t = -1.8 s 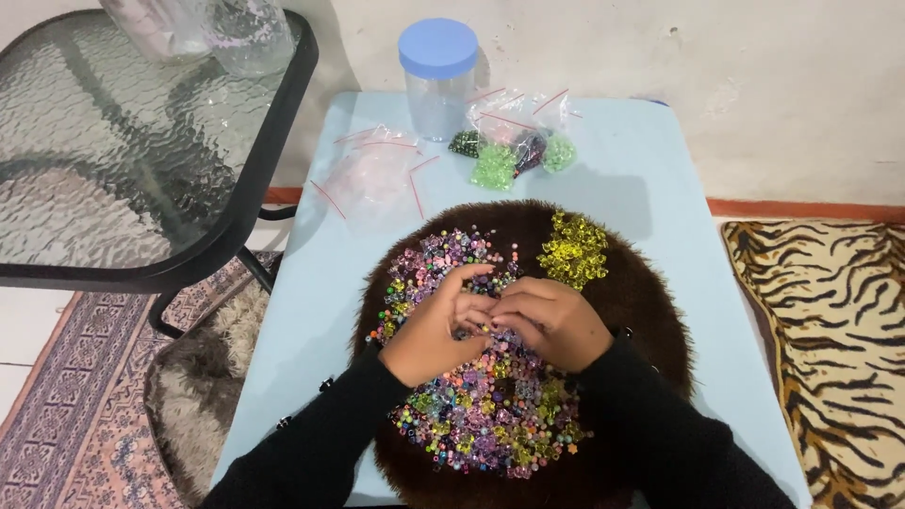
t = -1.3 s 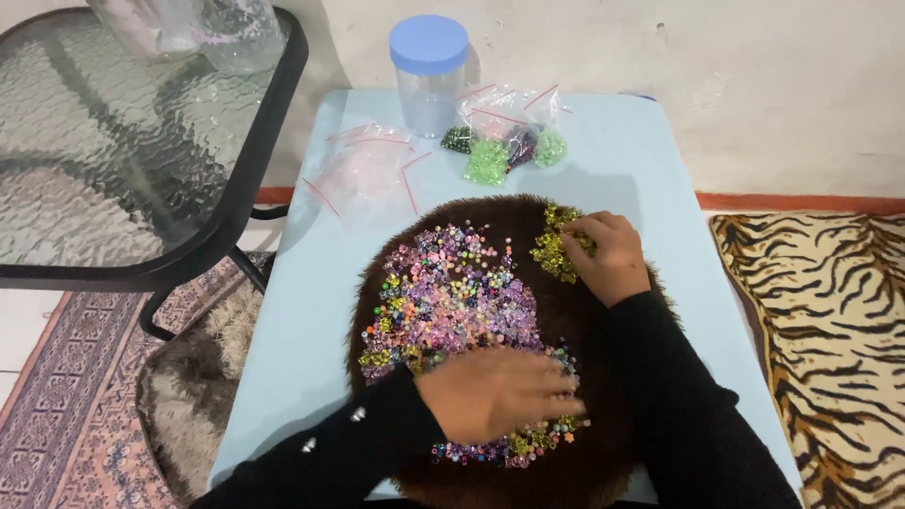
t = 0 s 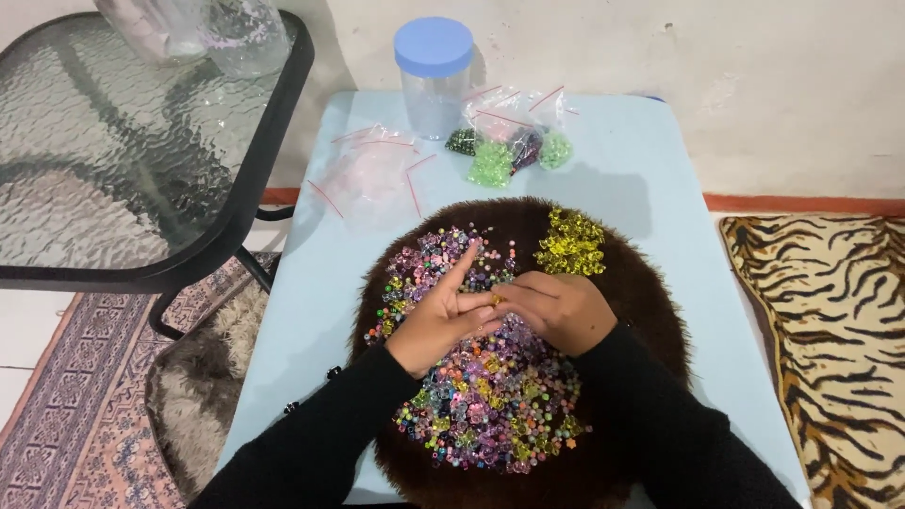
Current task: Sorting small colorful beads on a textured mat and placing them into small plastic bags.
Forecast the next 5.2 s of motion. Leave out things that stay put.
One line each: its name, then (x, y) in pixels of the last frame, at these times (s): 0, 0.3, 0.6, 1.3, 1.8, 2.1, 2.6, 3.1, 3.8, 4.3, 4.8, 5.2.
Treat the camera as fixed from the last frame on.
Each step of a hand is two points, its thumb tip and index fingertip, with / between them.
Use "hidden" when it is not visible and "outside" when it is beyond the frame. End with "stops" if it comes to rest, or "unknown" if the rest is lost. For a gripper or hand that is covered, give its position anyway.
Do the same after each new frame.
translucent yellow bead: (498, 300) (543, 254) (579, 201) stops
left hand: (492, 318)/(477, 246) (495, 321)/(501, 277) (534, 427)/(560, 401) (496, 317)/(480, 290) (528, 431)/(531, 405) (517, 351)/(525, 341) (523, 364)/(521, 365) (542, 436)/(552, 437) (493, 311)/(483, 282) (491, 307)/(477, 276) (492, 315)/(482, 275) (483, 301)/(470, 266)
right hand: (500, 307)/(495, 289) (545, 251)/(542, 243) (569, 245)/(569, 230) (486, 338)/(478, 286) (565, 236)/(562, 223) (543, 263)/(533, 234) (536, 248)/(539, 233) (547, 245)/(552, 214) (490, 319)/(483, 293) (497, 307)/(489, 295) (504, 290)/(500, 285) (515, 273)/(520, 258)

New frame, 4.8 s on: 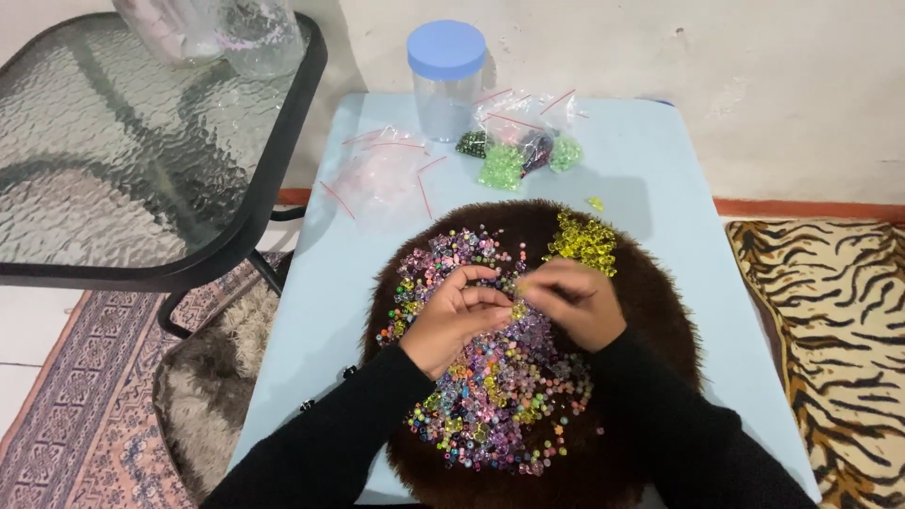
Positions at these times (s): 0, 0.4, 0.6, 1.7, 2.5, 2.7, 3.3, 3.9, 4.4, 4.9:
left hand: (505, 317)/(494, 277) (496, 303)/(482, 268) (501, 306)/(494, 277) (529, 445)/(545, 395) (509, 334)/(519, 329) (509, 332)/(517, 323) (478, 459)/(501, 419) (508, 336)/(510, 314) (475, 307)/(473, 293) (499, 320)/(498, 304)
right hand: (517, 292)/(512, 287) (527, 276)/(533, 260) (502, 309)/(499, 293) (595, 185)/(594, 188) (532, 472)/(538, 419) (522, 408)/(518, 383) (590, 244)/(579, 235) (498, 357)/(494, 313) (589, 244)/(584, 232) (490, 341)/(481, 309)

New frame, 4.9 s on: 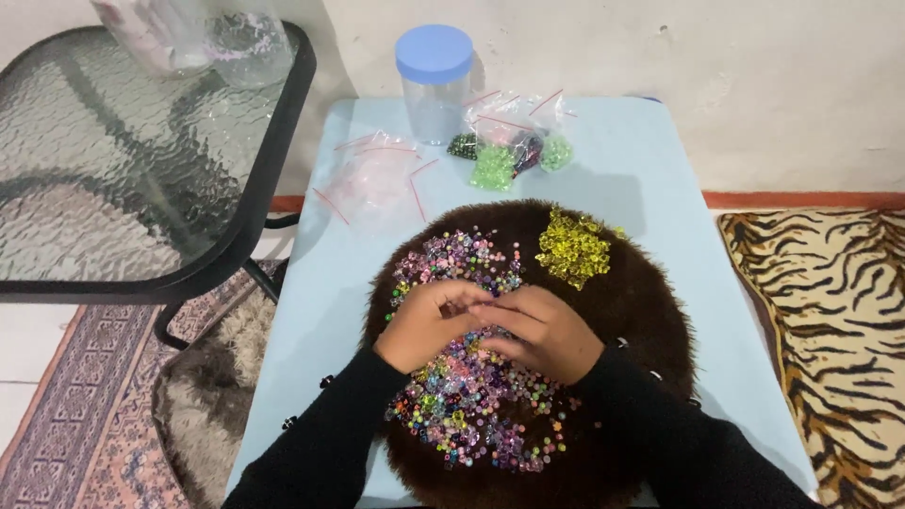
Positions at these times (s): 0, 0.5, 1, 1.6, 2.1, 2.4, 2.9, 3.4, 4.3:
left hand: (492, 319)/(490, 304) (486, 357)/(483, 346) (490, 320)/(495, 309) (469, 316)/(483, 313) (498, 339)/(494, 332) (507, 331)/(493, 300) (489, 321)/(488, 316) (437, 342)/(438, 334) (425, 366)/(428, 349)
right hand: (484, 340)/(474, 309) (566, 244)/(569, 228) (488, 335)/(493, 312) (562, 248)/(577, 240) (504, 326)/(504, 308) (499, 329)/(491, 312) (554, 250)/(549, 233) (469, 376)/(449, 364) (459, 370)/(455, 358)

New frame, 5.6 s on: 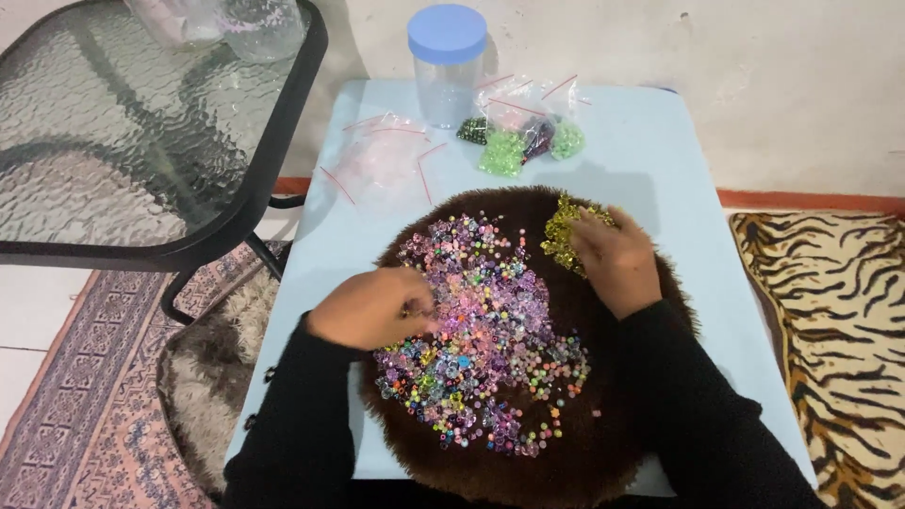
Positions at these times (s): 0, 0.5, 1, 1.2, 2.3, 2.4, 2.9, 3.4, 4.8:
translucent yellow bead: hidden (636, 204) (636, 204) (636, 204) (636, 204) (636, 204) (636, 204) (617, 209) hidden
translucent yellow bead: hidden hidden (434, 323) (436, 298) hidden hidden hidden hidden hidden
left hand: (433, 321)/(430, 317) (398, 351)/(390, 351) (429, 320)/(433, 331) (430, 307)/(435, 303) (477, 296)/(495, 282) (479, 293)/(508, 267) (481, 296)/(483, 287) (470, 286)/(474, 280) (403, 261)/(406, 266)
right hand: (575, 237)/(569, 225) (438, 389)/(423, 378) (447, 349)/(446, 343) (435, 361)/(433, 350) (483, 298)/(467, 283) (491, 291)/(471, 275) (551, 241)/(553, 212) (618, 212)/(608, 200) (573, 236)/(581, 225)

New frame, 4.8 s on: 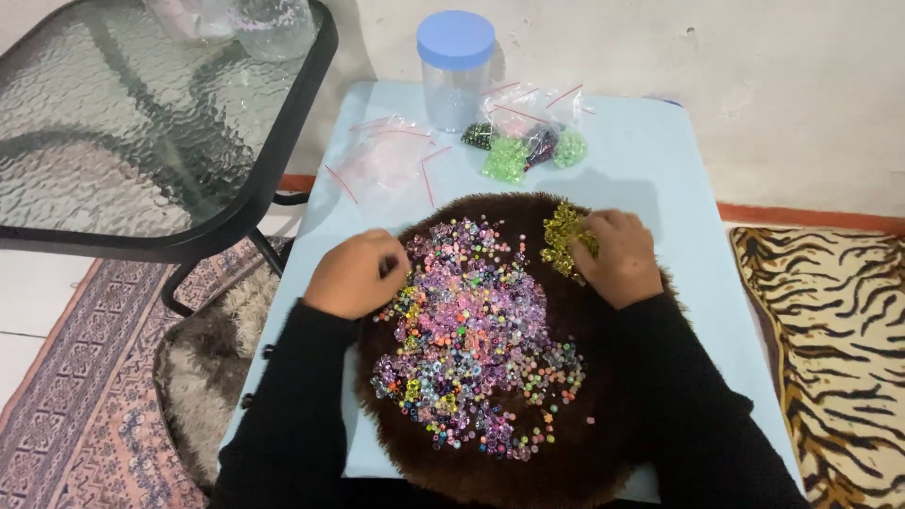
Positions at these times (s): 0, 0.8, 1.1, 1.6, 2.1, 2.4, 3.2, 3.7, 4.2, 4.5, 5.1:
left hand: (404, 263)/(406, 268) (471, 311)/(480, 305) (408, 294)/(405, 292) (471, 303)/(470, 307) (407, 269)/(407, 264) (461, 279)/(454, 271) (433, 344)/(427, 340) (416, 319)/(412, 317) (419, 413)/(401, 369) (425, 373)/(412, 365) (447, 324)/(457, 303)
right hand: (573, 244)/(581, 234) (483, 318)/(470, 302) (573, 240)/(572, 237) (467, 320)/(459, 296) (561, 233)/(575, 224) (477, 294)/(472, 261) (512, 259)/(513, 273) (434, 360)/(421, 352) (432, 358)/(423, 353) (439, 360)/(443, 357) (514, 255)/(514, 248)

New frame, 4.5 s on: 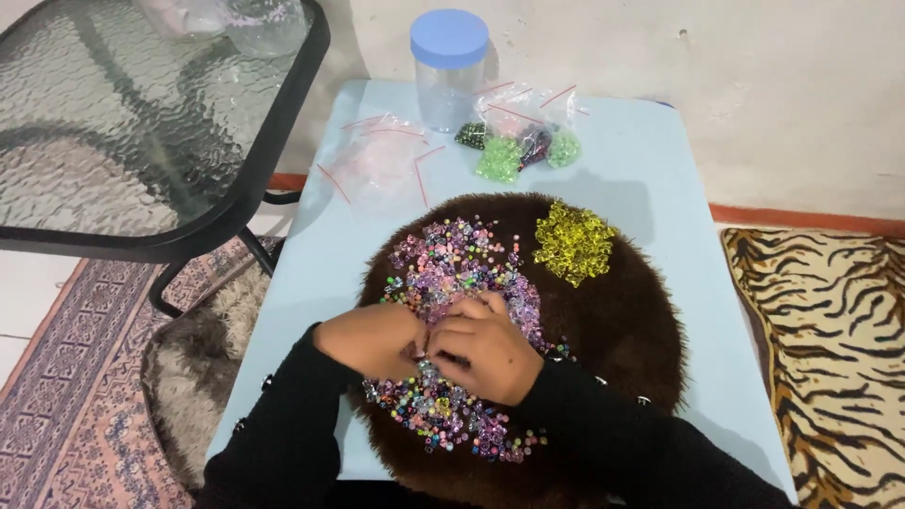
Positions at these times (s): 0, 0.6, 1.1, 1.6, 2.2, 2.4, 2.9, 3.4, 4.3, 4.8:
left hand: (416, 372)/(403, 364) (438, 322)/(449, 301) (471, 295)/(471, 271) (444, 289)/(456, 285) (442, 298)/(445, 291) (444, 297)/(444, 292) (449, 289)/(452, 282) (434, 273)/(460, 269) (446, 349)/(456, 285) (442, 286)/(452, 241)
right hand: (430, 359)/(434, 356) (506, 253)/(506, 246) (464, 311)/(464, 293) (507, 262)/(512, 254) (461, 339)/(448, 334) (454, 410)/(443, 382) (479, 316)/(464, 318) (541, 241)/(541, 229) (456, 382)/(449, 288) (480, 358)/(457, 299)

